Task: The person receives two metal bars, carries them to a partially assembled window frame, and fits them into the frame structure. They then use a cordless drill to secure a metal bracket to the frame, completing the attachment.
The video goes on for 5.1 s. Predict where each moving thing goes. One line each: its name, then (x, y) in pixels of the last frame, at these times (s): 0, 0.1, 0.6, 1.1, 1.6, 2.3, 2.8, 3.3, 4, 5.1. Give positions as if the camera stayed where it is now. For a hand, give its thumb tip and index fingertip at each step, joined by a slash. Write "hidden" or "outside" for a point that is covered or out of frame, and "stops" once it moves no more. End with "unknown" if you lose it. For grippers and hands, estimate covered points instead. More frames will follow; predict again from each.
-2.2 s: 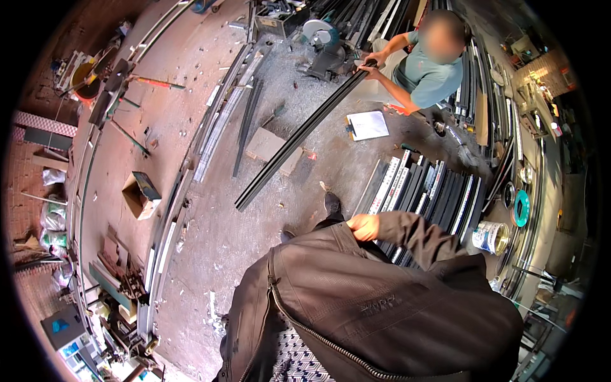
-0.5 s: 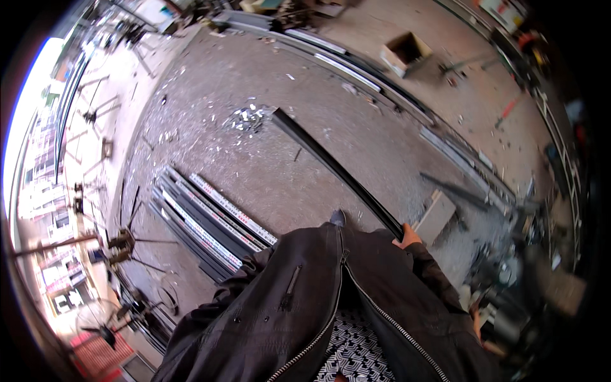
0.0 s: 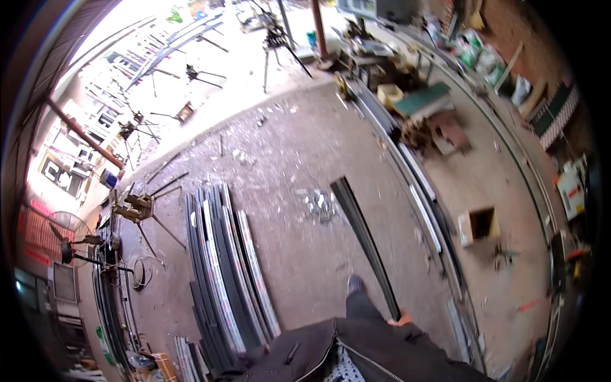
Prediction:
long dark grey metal bar: (372, 250) (362, 232) (308, 163) (232, 137) (201, 109) (196, 80) (196, 70) (188, 58) (196, 48) (188, 50)
long dark grey metal bar: (366, 252) (356, 235) (304, 168) (229, 143) (198, 116) (194, 85) (193, 72) (186, 60) (190, 47) (184, 52)
right hand: (386, 322)/(394, 312) (384, 303)/(392, 294) (353, 212)/(356, 203) (291, 165)/(289, 160) (253, 113)/(249, 116) (227, 81)/(227, 82) (234, 69)/(237, 70) (215, 50)/(219, 50) (210, 42)/(213, 43) (202, 39)/(203, 38)

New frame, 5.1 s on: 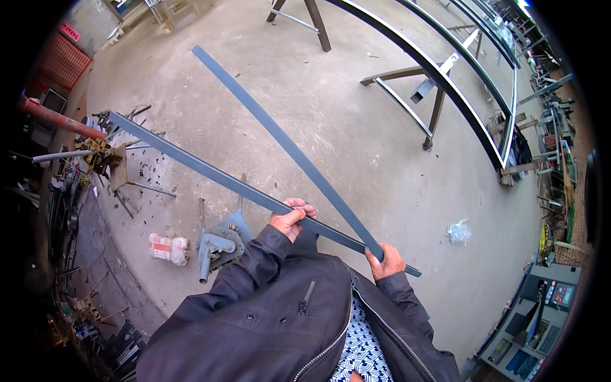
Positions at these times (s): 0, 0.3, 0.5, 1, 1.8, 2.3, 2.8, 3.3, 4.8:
long dark grey metal bar: (315, 177) (302, 129) (287, 126) (268, 63) (201, 23) (188, 3) outside outside outside
long dark grey metal bar: (272, 204) (257, 146) (245, 141) (238, 95) (188, 48) (176, 33) (175, 17) outside outside
left hand: (303, 216)/(301, 205) (280, 150)/(276, 142) (259, 138)/(254, 133) (211, 88)/(211, 89) (170, 46)/(174, 47) (156, 36)/(160, 35) (162, 18)/(166, 17) outside outside
right hand: (368, 254)/(377, 250) (358, 182)/(366, 174) (325, 152)/(333, 151) (286, 66)/(294, 70) (218, 18)/(226, 20) outside outside outside outside

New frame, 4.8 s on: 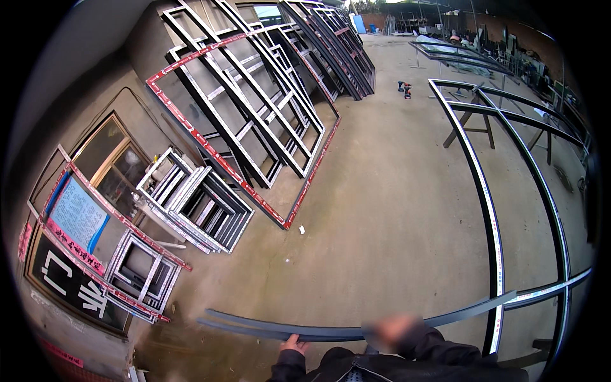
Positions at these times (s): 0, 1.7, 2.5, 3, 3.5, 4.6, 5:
long dark grey metal bar: (353, 332) (379, 124) (384, 84) (392, 70) (403, 61) (436, 58) (448, 61)
long dark grey metal bar: (305, 338) (356, 151) (365, 96) (368, 73) (386, 57) (425, 46) (440, 55)
left hand: (296, 331)/(296, 331) (350, 143)/(343, 144) (356, 89)/(356, 89) (357, 64)/(359, 66) (377, 46)/(378, 48) (426, 50)/(425, 47) (439, 56)/(438, 54)
right hand: (376, 337)/(382, 331) (386, 125)/(390, 126) (391, 86)/(394, 86) (397, 72)/(398, 70) (408, 64)/(409, 62) (442, 61)/(444, 60) (455, 63)/(456, 63)

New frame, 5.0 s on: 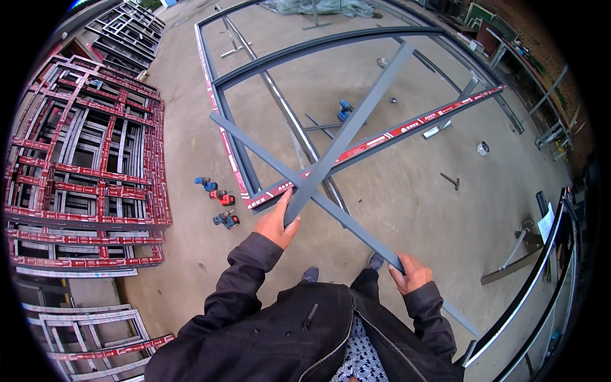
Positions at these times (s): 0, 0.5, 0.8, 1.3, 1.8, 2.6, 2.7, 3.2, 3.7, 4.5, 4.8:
long dark grey metal bar: (351, 224) (398, 191) (401, 172) (401, 141) (393, 134) (390, 138) (389, 138) (391, 140) (402, 134) (432, 124) (424, 126)
long dark grey metal bar: (301, 198) (354, 196) (359, 176) (375, 147) (369, 142) (367, 146) (367, 145) (368, 145) (365, 138) (377, 142) (364, 143)
left hand: (297, 220)/(286, 187) (353, 213)/(343, 187) (361, 187)/(350, 164) (381, 150)/(364, 138) (381, 141)/(364, 142) (379, 139)/(366, 146) (380, 140)/(366, 147) (380, 140)/(367, 147) (376, 144)/(360, 149) (381, 161)/(365, 144) (382, 162)/(362, 150)
right hand: (391, 268)/(397, 256) (443, 208)/(443, 197) (448, 175)/(446, 164) (435, 132)/(429, 123) (417, 123)/(412, 119) (412, 121)/(415, 122) (412, 121)/(415, 122) (412, 123)/(411, 124) (409, 126)/(410, 131) (401, 131)/(399, 135) (430, 119)/(431, 123)

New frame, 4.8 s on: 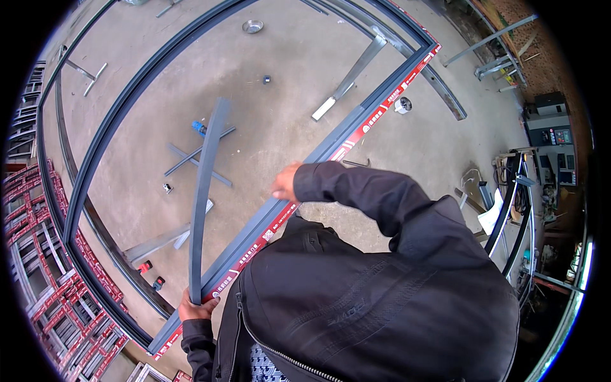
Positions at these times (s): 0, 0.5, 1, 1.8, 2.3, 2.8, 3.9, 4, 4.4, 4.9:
long dark grey metal bar: (267, 215) (280, 204) (286, 203) (285, 202) (286, 196) (304, 178) (310, 170) (309, 171) (311, 173) (318, 167)
long dark grey metal bar: (196, 277) (195, 281) (198, 284) (205, 282) (206, 278) (240, 240) (246, 237) (245, 238) (247, 239) (256, 229)
left hand: (218, 300)/(197, 287) (218, 304)/(197, 288) (217, 307)/(198, 289) (216, 303)/(194, 286) (221, 295)/(198, 278) (262, 256)/(234, 240) (262, 253)/(235, 235) (262, 254)/(234, 236) (264, 256)/(235, 237) (272, 247)/(243, 225)
right hand: (276, 196)/(282, 194) (349, 130)/(345, 126) (355, 130)/(350, 126) (357, 126)/(349, 122) (356, 124)/(349, 120) (349, 131)/(344, 125) (352, 124)/(347, 121) (352, 123)/(347, 120) (355, 126)/(350, 123) (355, 128)/(351, 124)

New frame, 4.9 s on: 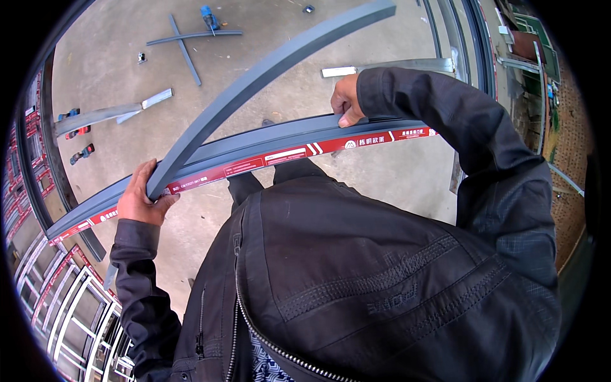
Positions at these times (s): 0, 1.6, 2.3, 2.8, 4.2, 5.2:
long dark grey metal bar: (272, 138) (245, 151) (149, 157) (157, 154) (127, 170) (119, 187)
long dark grey metal bar: (165, 172) (196, 166) (155, 180) (110, 199) (85, 209) (70, 210)
left hand: (173, 199)/(153, 161) (199, 179)/(184, 160) (169, 181)/(155, 167) (120, 203)/(106, 188) (94, 213)/(83, 205) (74, 217)/(63, 209)
right hand: (344, 126)/(344, 117) (283, 164)/(280, 122) (275, 146)/(265, 115) (268, 148)/(265, 116) (174, 176)/(158, 151) (145, 196)/(131, 168)

